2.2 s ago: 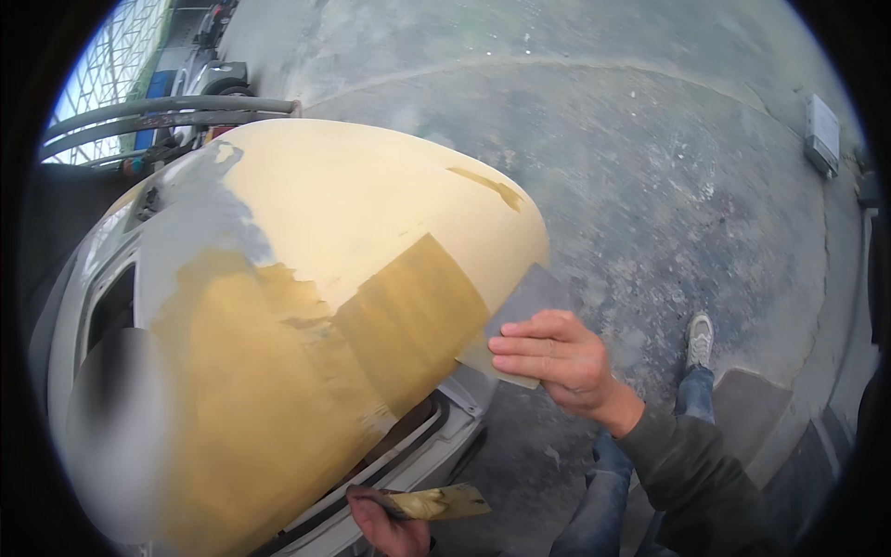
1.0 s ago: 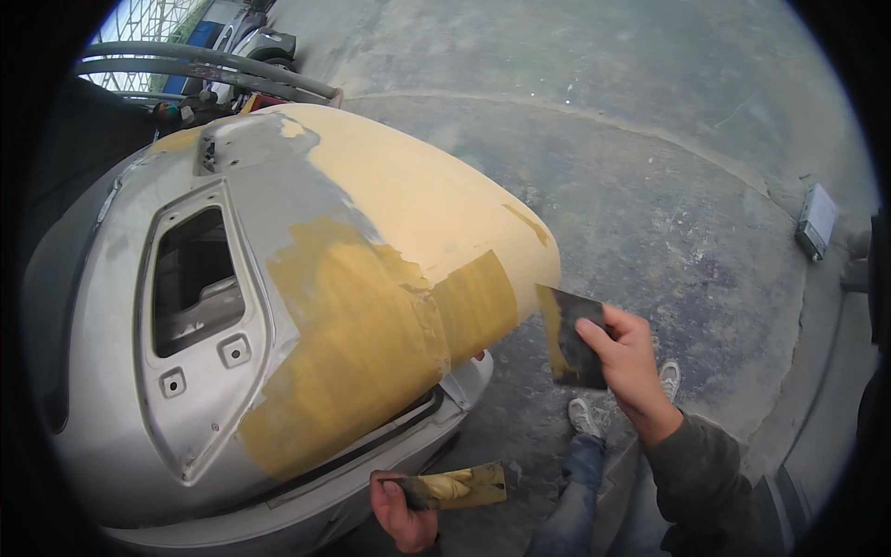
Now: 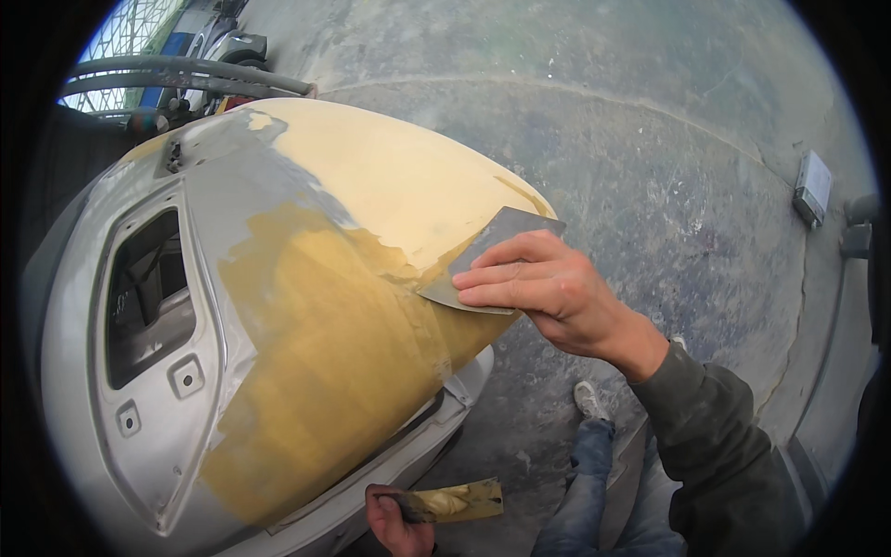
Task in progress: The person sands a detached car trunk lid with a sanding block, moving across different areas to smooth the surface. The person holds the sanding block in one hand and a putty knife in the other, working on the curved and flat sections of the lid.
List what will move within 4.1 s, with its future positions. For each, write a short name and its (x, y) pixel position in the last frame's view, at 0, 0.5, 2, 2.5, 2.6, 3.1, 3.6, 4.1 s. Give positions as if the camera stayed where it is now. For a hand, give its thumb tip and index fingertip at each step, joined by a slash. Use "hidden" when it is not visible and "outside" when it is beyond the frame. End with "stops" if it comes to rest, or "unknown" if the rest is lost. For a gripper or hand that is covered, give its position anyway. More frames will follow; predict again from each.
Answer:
flat steel filler spreader: (494, 259) (507, 300) (507, 327) (508, 326) (503, 317) (485, 302) (462, 287) (444, 268)
steel plate loaded with yellow filler: (448, 503) (449, 501) (432, 522) (428, 520) (428, 520) (425, 521) stops
left hand: (377, 495)/(401, 496) (374, 492)/(395, 497) (357, 517)/(379, 520) (353, 513)/(374, 517) (355, 512)/(375, 516) (349, 512)/(369, 516) stops
right hand: (510, 294)/(463, 295) (517, 345)/(483, 345) (516, 329)/(509, 303) (496, 358)/(489, 325) (512, 334)/(505, 303) (486, 326)/(478, 292) (468, 309)/(461, 280) (454, 275)/(457, 267)

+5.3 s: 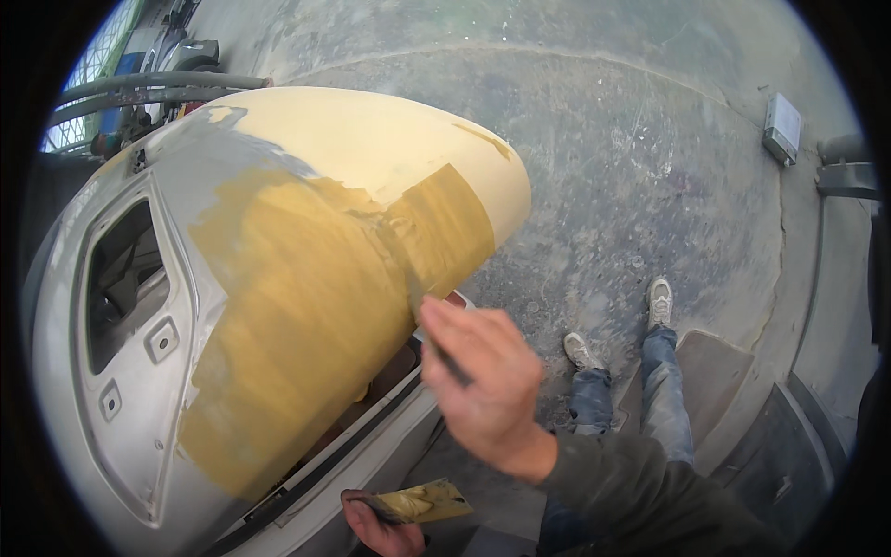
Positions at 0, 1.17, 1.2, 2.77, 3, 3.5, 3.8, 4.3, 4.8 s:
flat steel filler spreader: (434, 337) (422, 226) (412, 234) (632, 142) (688, 144) (647, 84) (646, 85) (630, 94) (610, 80)
steel plate loaded with yellow filler: (415, 503) (425, 496) (426, 496) (576, 344) (627, 270) (613, 172) (577, 154) (590, 120) (572, 62)
left hand: (351, 509)/(365, 490) (365, 492)/(369, 471) (365, 492)/(370, 470) (476, 377)/(510, 366) (516, 290)/(545, 279) (568, 207)/(579, 200) (554, 191)/(556, 182) (564, 144)/(564, 135) (551, 105)/(544, 105)
right hand: (440, 337)/(434, 299) (450, 248)/(430, 215) (445, 259)/(424, 227) (639, 137)/(627, 124) (682, 123)/(676, 121) (643, 62)/(639, 69) (643, 65)/(633, 67) (617, 73)/(618, 78) (611, 60)/(604, 63)

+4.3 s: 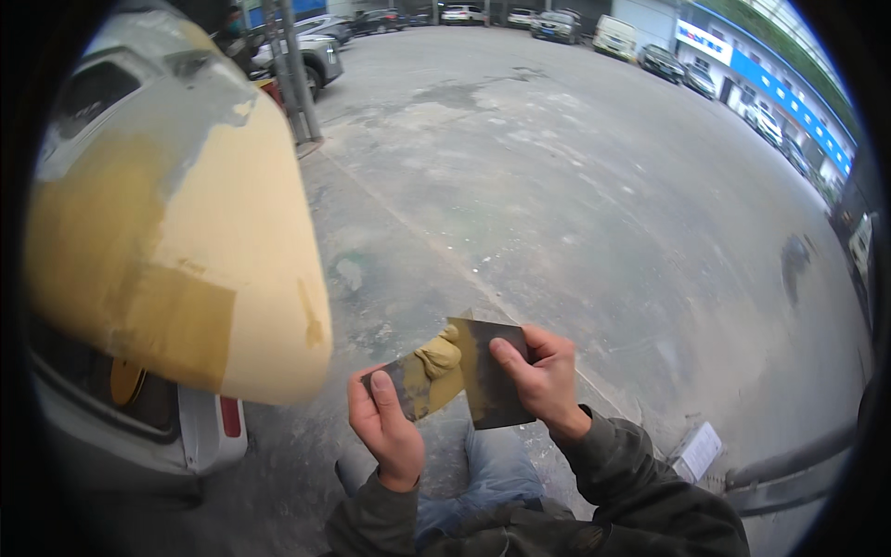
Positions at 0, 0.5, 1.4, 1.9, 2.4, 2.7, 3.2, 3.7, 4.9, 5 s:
flat steel filler spreader: (494, 373) (488, 350) (431, 397) (408, 445) (343, 370) (277, 401) (224, 353) (174, 294) (165, 287) (171, 293)
steel plate loaded with yellow filler: (425, 373) (474, 314) (406, 423) (356, 475) (241, 446) (232, 457) (210, 486) (222, 503) stops
left hand: (374, 375)/(388, 369) (407, 337)/(412, 336) (364, 408)/(375, 413) (289, 469)/(308, 467) (182, 483)/(202, 466) (182, 483)/(202, 464) (173, 525)/(187, 509) (188, 537)/(201, 522) stops
right hand: (493, 344)/(496, 350) (505, 330)/(500, 330) (453, 392)/(430, 377) (426, 445)/(393, 441) (365, 431)/(325, 441) (312, 469)/(274, 480) (247, 413)/(213, 413) (188, 346)/(158, 354) (184, 349)/(150, 350) (191, 355)/(156, 356)

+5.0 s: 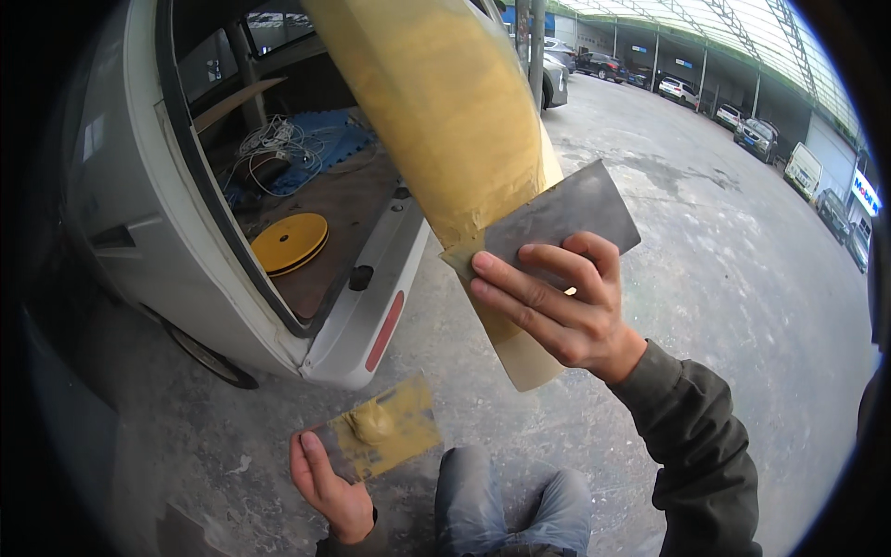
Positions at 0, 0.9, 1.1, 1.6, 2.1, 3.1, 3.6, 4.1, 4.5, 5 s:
flat steel filler spreader: (546, 231) (523, 409) (520, 454) (564, 212) (536, 233) (576, 191) (553, 240) (590, 197) (552, 198) (481, 496)
steel plate loaded with yellow filler: (379, 432) (445, 462) (429, 462) (375, 455) (383, 442) (363, 463) (377, 451) (354, 470) (357, 463) (405, 473)
left hand: (296, 434)/(325, 434) (345, 448)/(367, 447) (344, 438)/(367, 440) (286, 435)/(319, 443) (301, 420)/(328, 427) (273, 426)/(307, 433) (297, 418)/(326, 431) (263, 422)/(286, 423) (280, 424)/(304, 429) (325, 450)/(347, 448)
right hand: (513, 293)/(484, 271) (567, 424)/(552, 405) (552, 489)/(515, 473) (519, 289)/(486, 258) (494, 292)/(467, 271) (538, 265)/(498, 233) (520, 314)/(493, 289) (567, 260)/(528, 236) (532, 281)/(498, 266) (559, 465)/(516, 461)

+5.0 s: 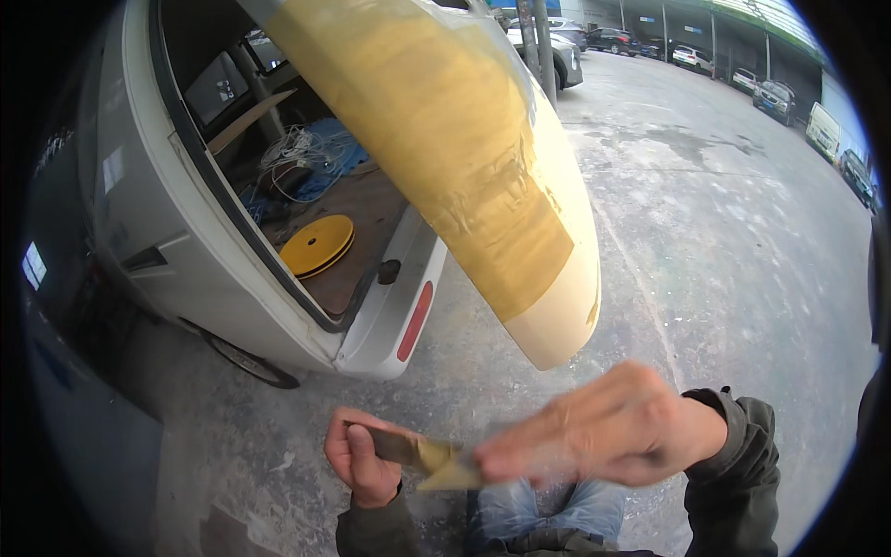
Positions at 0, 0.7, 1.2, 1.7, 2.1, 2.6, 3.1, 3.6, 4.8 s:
flat steel filler spreader: (471, 466) (547, 227) (529, 222) (547, 240) (554, 315) (598, 424) (623, 277) (607, 309) (555, 408)
steel plate loaded with yellow filler: (420, 453) (382, 466) (379, 469) (388, 473) (407, 470) (449, 426) (468, 427) (435, 409) (481, 384)
left hand: (343, 430)/(367, 429) (297, 429)/(318, 426) (296, 433)/(317, 428) (307, 434)/(329, 435) (326, 433)/(355, 441) (364, 415)/(392, 419) (382, 417)/(413, 417) (364, 422)/(381, 407) (396, 417)/(415, 398)
right hand: (550, 439)/(505, 433) (519, 294)/(485, 276) (491, 290)/(458, 267) (505, 306)/(474, 286) (552, 368)/(528, 340) (621, 401)/(604, 405) (636, 294)/(628, 274) (614, 340)/(614, 312) (540, 463)/(519, 444)

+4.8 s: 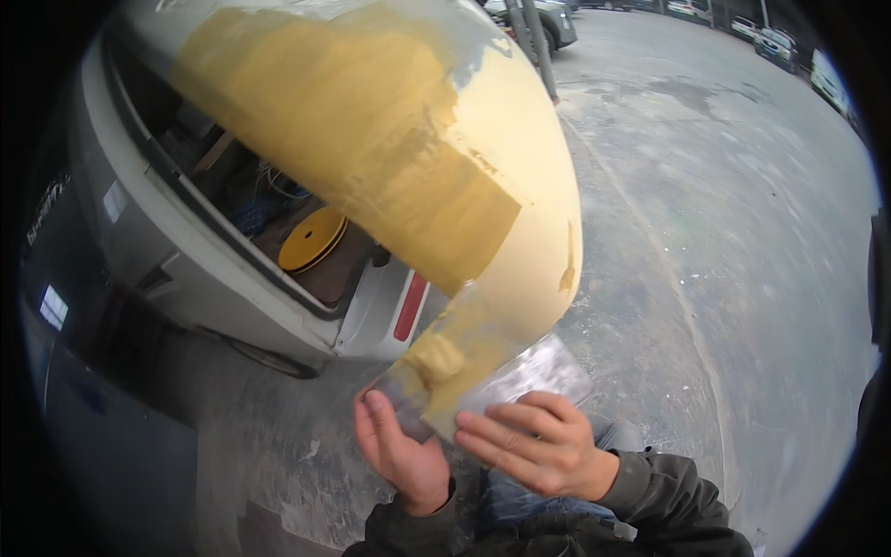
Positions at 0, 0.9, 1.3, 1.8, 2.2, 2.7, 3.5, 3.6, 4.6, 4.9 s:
flat steel filler spreader: (515, 387) (539, 230) (513, 290) (491, 316) (500, 361) (568, 354) (488, 316) (480, 320) (449, 414) (457, 424)
steel plate loaded with yellow filler: (443, 362) (341, 377) (335, 379) (330, 387) (343, 414) (341, 440) (318, 407) (317, 408) (389, 373) (340, 342)
left hand: (355, 398)/(378, 379) (284, 402)/(293, 384) (282, 401)/(287, 387) (280, 405)/(286, 389) (290, 419)/(306, 411) (299, 406)/(311, 394) (270, 373)/(288, 367) (267, 375)/(284, 370) (335, 348)/(354, 349) (282, 336)/(301, 323)
right hand: (502, 446)/(473, 426) (559, 258)/(545, 223) (520, 317)/(503, 279) (474, 340)/(466, 305) (510, 390)/(500, 362) (573, 367)/(557, 342) (475, 344)/(469, 310) (468, 346)/(463, 312) (421, 455)/(397, 432) (434, 450)/(423, 430)

